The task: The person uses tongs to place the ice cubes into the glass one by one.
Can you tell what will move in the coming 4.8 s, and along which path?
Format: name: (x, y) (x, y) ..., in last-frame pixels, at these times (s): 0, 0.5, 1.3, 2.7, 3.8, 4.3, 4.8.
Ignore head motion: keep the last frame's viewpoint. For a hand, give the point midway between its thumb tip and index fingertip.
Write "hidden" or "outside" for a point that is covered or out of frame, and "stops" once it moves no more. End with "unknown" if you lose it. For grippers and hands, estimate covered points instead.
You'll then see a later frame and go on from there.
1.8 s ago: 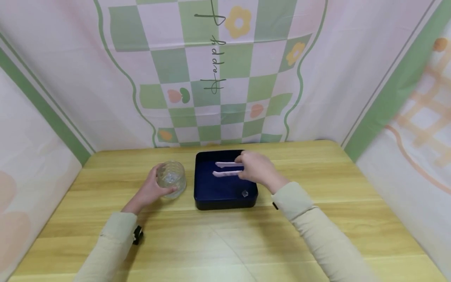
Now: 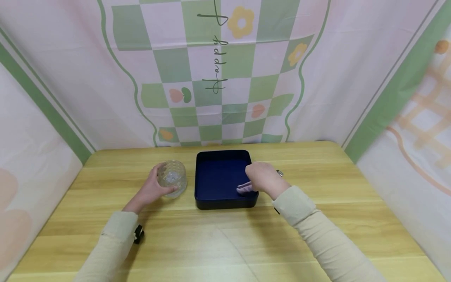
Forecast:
pale pink tongs: (248, 186) (241, 179) (236, 178) (187, 172) (187, 172) (214, 150) (265, 146)
clear ice cube: (240, 190) (230, 181) (224, 179) (173, 172) hidden hidden hidden
right hand: (264, 185) (258, 183) (252, 180) (203, 174) (205, 173) (230, 153) (279, 154)

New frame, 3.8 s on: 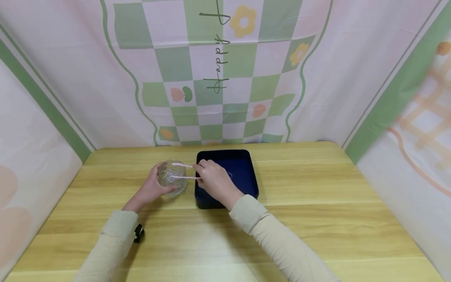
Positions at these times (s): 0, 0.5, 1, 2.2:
pale pink tongs: (188, 172) (215, 149) (266, 146) (283, 172)
right hand: (206, 173) (231, 152) (280, 154) (292, 182)

